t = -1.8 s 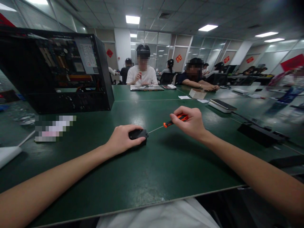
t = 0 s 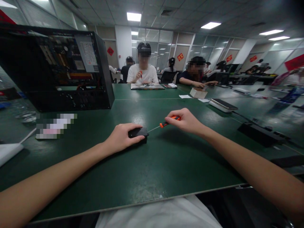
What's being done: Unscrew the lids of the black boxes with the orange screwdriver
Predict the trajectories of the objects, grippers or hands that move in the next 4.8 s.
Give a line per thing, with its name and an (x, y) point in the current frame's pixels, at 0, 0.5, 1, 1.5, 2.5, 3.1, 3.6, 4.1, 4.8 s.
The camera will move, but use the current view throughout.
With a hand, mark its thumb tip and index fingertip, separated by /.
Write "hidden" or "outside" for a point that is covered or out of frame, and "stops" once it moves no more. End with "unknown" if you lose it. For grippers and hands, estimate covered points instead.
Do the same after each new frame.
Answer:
orange and black screwdriver: (164, 124) (164, 129) (156, 133) (159, 133) (157, 136) (164, 132) (165, 131) (154, 136) (164, 130)
right hand: (164, 120)/(165, 124) (165, 130)/(169, 133) (158, 137)/(160, 137) (158, 138)/(159, 137) (159, 138)/(161, 135) (164, 135)/(165, 133) (165, 134)/(167, 132) (156, 139)/(159, 136) (164, 133)/(166, 130)

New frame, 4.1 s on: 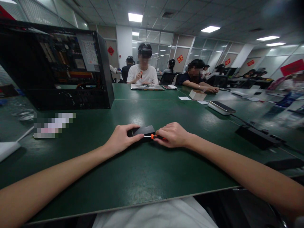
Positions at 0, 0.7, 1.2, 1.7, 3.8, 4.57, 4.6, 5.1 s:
orange and black screwdriver: (155, 137) (164, 131) (159, 127) hidden (156, 138) stops
black box with circuit board: (143, 136) (143, 135) (141, 136) (139, 136) (225, 120) (228, 120) stops
flat black box lid: (143, 130) (141, 129) (133, 126) (134, 128) (141, 129) (151, 134) (151, 134) (180, 107)
left hand: (144, 135)/(141, 129) (144, 134)/(140, 128) (132, 120)/(130, 130) (132, 129)/(132, 130) (140, 131)/(141, 126) (146, 135)/(138, 134) (145, 135)/(138, 134) (145, 139)/(148, 130)
right hand: (156, 140)/(159, 137) (164, 134)/(165, 131) (160, 129)/(163, 129) (146, 143)/(140, 128) (227, 118)/(231, 118) (161, 118)/(152, 120) (156, 124)/(148, 126) (183, 111)/(180, 110)

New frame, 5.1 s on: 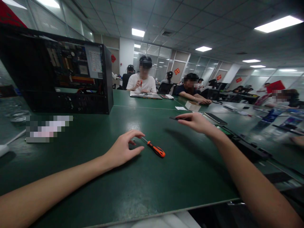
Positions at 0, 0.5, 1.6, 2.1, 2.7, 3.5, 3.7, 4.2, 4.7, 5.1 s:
orange and black screwdriver: (153, 147) (153, 147) (153, 147) (153, 147) (153, 147) (153, 147) (153, 147) (153, 147) (168, 132) (165, 120)
flat black box lid: (179, 118) (223, 128) (221, 128) (222, 128) (224, 129) (224, 129) (224, 129) (224, 129) (224, 129) hidden
black box with circuit board: (249, 150) (249, 150) (249, 150) (249, 150) (249, 150) (174, 137) (146, 146) (147, 148) stops
left hand: (143, 148)/(146, 139) (142, 146)/(146, 145) (141, 147)/(146, 148) (143, 147)/(146, 149) (143, 153)/(153, 149) (144, 150)/(144, 129) (144, 151)/(146, 141) stops
right hand: (180, 121)/(177, 120) (220, 127)/(222, 127) (218, 128)/(220, 127) unknown

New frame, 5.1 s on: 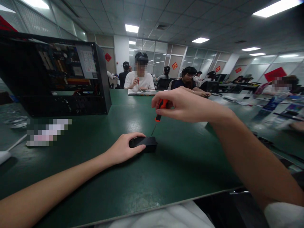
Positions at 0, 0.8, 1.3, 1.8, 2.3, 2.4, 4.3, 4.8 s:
orange and black screwdriver: (159, 115) (153, 117) (154, 117) (153, 117) (149, 122) (148, 122) (171, 128) (171, 128)
right hand: (159, 114)/(154, 111) (150, 114)/(146, 115) (154, 117)/(146, 117) (154, 119)/(145, 117) (147, 121)/(143, 123) (147, 121)/(143, 123) (172, 125)/(169, 128) unknown

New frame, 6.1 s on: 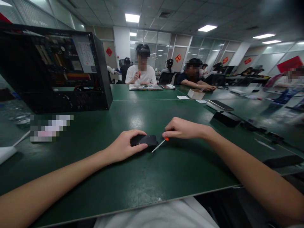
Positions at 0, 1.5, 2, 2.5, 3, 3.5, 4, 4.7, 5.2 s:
orange and black screwdriver: (167, 139) (163, 130) (157, 134) (157, 131) (156, 129) (156, 129) (155, 129) (153, 131) (154, 128)
flat black box lid: (144, 139) (145, 138) (145, 137) (143, 135) (142, 133) (145, 135) (145, 135) (145, 136) (133, 130)
left hand: (147, 145)/(148, 137) (147, 145)/(147, 137) (146, 144)/(147, 135) (144, 141)/(142, 133) (143, 140)/(141, 132) (144, 142)/(144, 134) (145, 143)/(145, 134) (145, 142)/(146, 133) (131, 127)/(129, 130)
right hand: (161, 137)/(168, 141) (160, 126)/(165, 133) (154, 132)/(159, 135) (156, 136)/(158, 133) (157, 132)/(155, 130) (158, 132)/(154, 130) (159, 133)/(151, 128) (157, 134)/(149, 130) (156, 131)/(152, 127)

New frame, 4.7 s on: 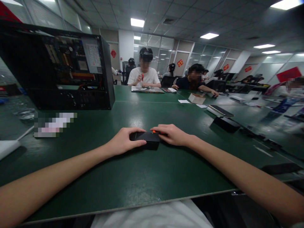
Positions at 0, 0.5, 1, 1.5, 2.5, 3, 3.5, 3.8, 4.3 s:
black box with circuit board: (147, 142) (145, 141) (140, 143) (237, 123) (254, 142) stops
flat black box lid: (146, 136) (135, 131) (133, 133) (144, 144) (145, 137) (226, 115) (257, 135) stops
left hand: (147, 142)/(147, 133) (133, 127)/(130, 131) (134, 131)/(130, 133) (145, 138)/(143, 139) (145, 138)/(148, 138) (147, 140)/(147, 140) (145, 136)/(145, 142) (145, 135)/(144, 143) (145, 137)/(144, 146)
right hand: (158, 135)/(150, 131) (157, 132)/(153, 128) (141, 151)/(138, 136) (234, 125)/(237, 116) (148, 135)/(151, 138) (234, 119)/(226, 115) (259, 138)/(248, 135) (259, 139)/(250, 136) (253, 137)/(249, 136)

